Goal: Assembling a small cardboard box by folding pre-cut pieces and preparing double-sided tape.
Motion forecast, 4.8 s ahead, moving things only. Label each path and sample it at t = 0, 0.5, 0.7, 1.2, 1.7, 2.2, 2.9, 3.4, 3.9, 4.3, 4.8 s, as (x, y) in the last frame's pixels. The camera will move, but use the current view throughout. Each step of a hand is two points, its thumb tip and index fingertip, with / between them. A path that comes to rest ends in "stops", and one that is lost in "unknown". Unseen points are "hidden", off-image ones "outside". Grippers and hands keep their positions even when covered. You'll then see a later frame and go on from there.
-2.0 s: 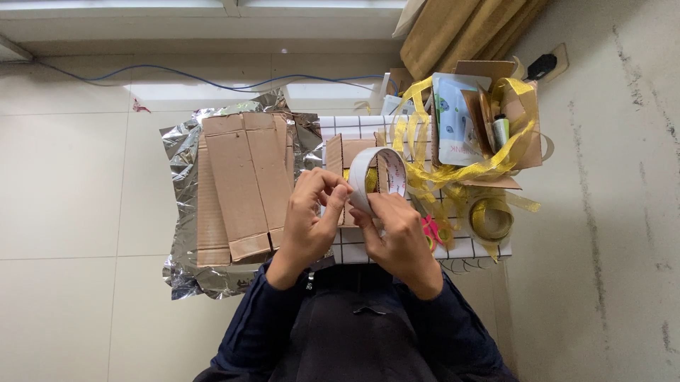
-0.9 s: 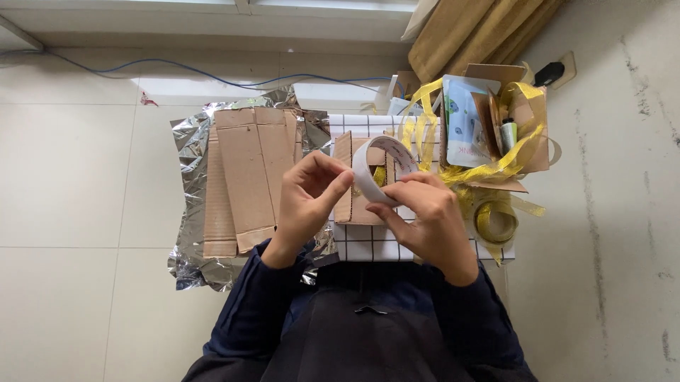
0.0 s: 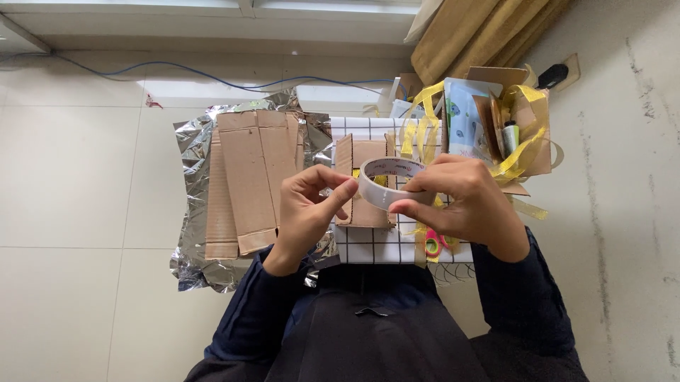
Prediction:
white tape roll: (395, 184) (387, 176) (393, 173) (395, 174) (396, 179) (401, 183) (402, 187) (408, 184) (429, 183) (433, 183) (437, 185)
left hand: (356, 184)/(352, 180) (340, 177)/(337, 176) (336, 174)/(334, 172) (335, 171)/(332, 170) (334, 177)/(331, 177) (335, 189)/(332, 186) (327, 183)/(325, 181) (326, 185)/(324, 183) (293, 182)/(290, 183) (297, 178)/(293, 180) (294, 173)/(292, 175)
right hand: (394, 203)/(405, 200) (379, 188)/(397, 203) (384, 181)/(397, 197) (389, 180)/(403, 194) (391, 183)/(406, 193) (393, 188)/(409, 197) (404, 190)/(418, 203) (404, 184)/(419, 196) (420, 175)/(446, 193) (427, 175)/(452, 193) (438, 187)/(452, 201)

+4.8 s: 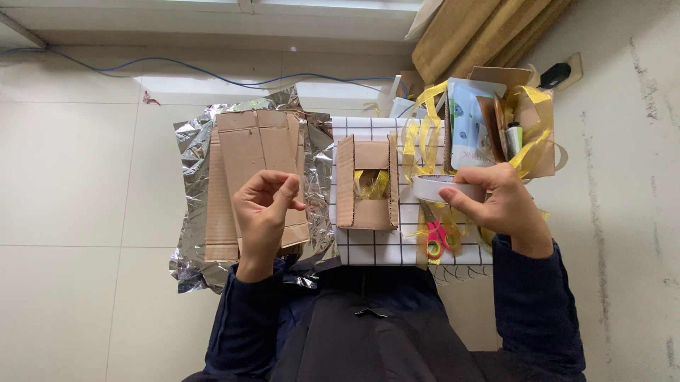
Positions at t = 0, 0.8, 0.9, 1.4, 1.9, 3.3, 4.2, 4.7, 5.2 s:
white tape roll: (441, 189) (437, 186) (435, 191) (425, 215) (419, 219) (403, 234) (400, 200) (403, 211) (403, 213)
left hand: (297, 176)/(294, 178) (296, 176)/(294, 178) (293, 177)/(293, 179) (310, 205)/(307, 206) (310, 226)/(308, 227) (287, 246)/(282, 248) (282, 195)/(278, 198) (289, 219)/(286, 219) (299, 222)/(291, 224)
right hand: (442, 190)/(456, 204) (440, 182)/(451, 197) (447, 187)/(454, 204) (445, 214)/(454, 231) (427, 219)/(435, 231) (409, 233)/(408, 242) (404, 193)/(401, 203) (407, 210)/(404, 208) (406, 218)/(404, 208)

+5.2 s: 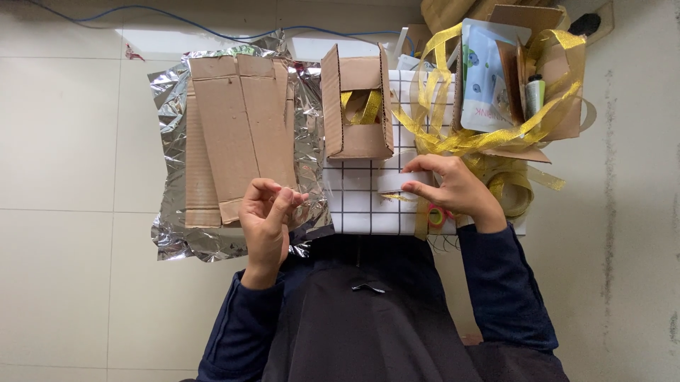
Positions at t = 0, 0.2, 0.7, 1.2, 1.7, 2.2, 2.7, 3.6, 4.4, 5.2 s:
pink-handled scissors: (437, 212) (437, 212) (437, 212) (440, 200) (440, 210) (457, 228) (498, 260) (427, 214) (374, 254) (379, 223)
left hand: (287, 188)/(279, 190) (289, 188)/(280, 190) (302, 185)/(293, 188) (321, 181)/(311, 182) (316, 180)/(307, 181) (319, 180)/(309, 180) (323, 182)/(314, 177) (286, 188)/(277, 190) (304, 194)/(295, 190) (299, 191)/(290, 195)
right hand: (405, 185)/(404, 175) (404, 185)/(403, 176) (452, 197)/(452, 195) (435, 220)/(450, 199) (437, 225)/(445, 208) (458, 247)/(464, 228) (508, 288)/(513, 259) (440, 286)/(402, 202) (374, 288)/(361, 259) (394, 242)/(367, 228)

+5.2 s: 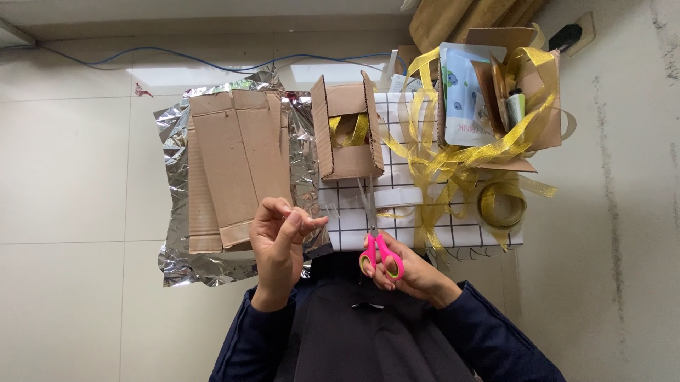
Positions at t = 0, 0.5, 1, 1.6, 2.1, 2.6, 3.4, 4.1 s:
pink-handled scissors: (375, 238) (378, 239) (383, 240) (391, 238) (437, 233) (457, 222) (438, 203) (449, 221)
strip of clear tape: (340, 206) (340, 206) (341, 205) (338, 205) (336, 187) (392, 181) (415, 179) (406, 173)
left hand: (294, 211)/(286, 215) (295, 210)/(286, 214) (291, 210)/(284, 214) (287, 211)/(280, 215) (289, 181)/(281, 182) (363, 173)/(353, 172) (393, 168)/(384, 167) (381, 164)/(373, 165)
right hand: (390, 255)/(365, 242) (390, 256)/(369, 243) (394, 256)/(372, 245) (412, 258)/(379, 242) (461, 264)/(420, 235) (460, 246)/(472, 223) (435, 225)/(444, 213) (418, 202)/(413, 183)

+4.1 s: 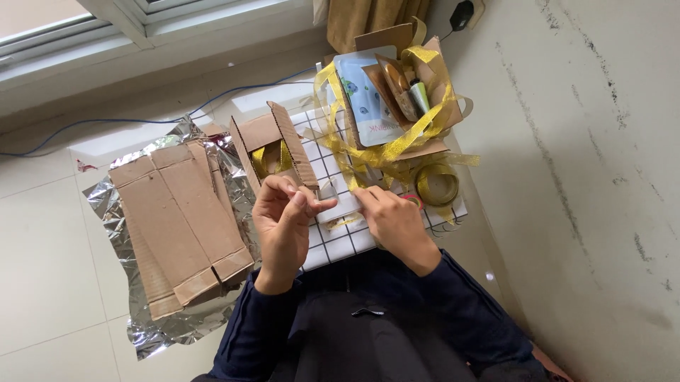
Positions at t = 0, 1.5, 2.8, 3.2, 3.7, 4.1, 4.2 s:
white tape roll: (340, 207) (396, 127) (416, 111) stops
small cardboard box: (273, 158) (273, 158) (273, 158) (273, 158) (279, 174) stops
strip of clear tape: (326, 194) (348, 199) (278, 204) (278, 180) (287, 163) stops
left hand: (299, 193)/(293, 195) (326, 193)/(319, 189) (232, 217)/(226, 217) (246, 191)/(240, 193) (255, 172)/(256, 173) stops
right hand: (364, 209)/(354, 192) (412, 141)/(421, 124) (313, 190)/(311, 176) (309, 168)/(317, 170) (315, 146)/(318, 149) stops

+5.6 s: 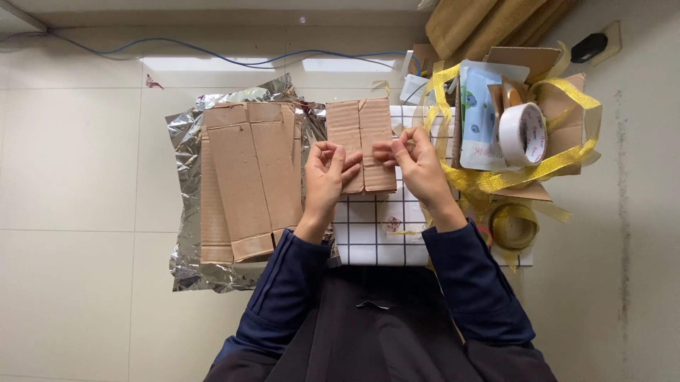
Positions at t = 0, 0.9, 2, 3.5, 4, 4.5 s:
small cardboard box: (361, 146) (362, 145) (363, 146) (385, 157) (362, 162) (359, 163)
strip of clear tape: (369, 146) (366, 135) (365, 138) (371, 162) (353, 165) (345, 162)
left hand: (339, 147)/(336, 147) (327, 137)/(327, 138) (324, 138)/(328, 140) (331, 164)/(332, 166) (309, 167)/(310, 169) (294, 165)/(298, 167)
right hand: (395, 140)/(400, 141) (401, 133)/(402, 139) (406, 133)/(401, 134) (407, 157)/(400, 152) (387, 161)/(377, 155) (379, 154)/(373, 151)

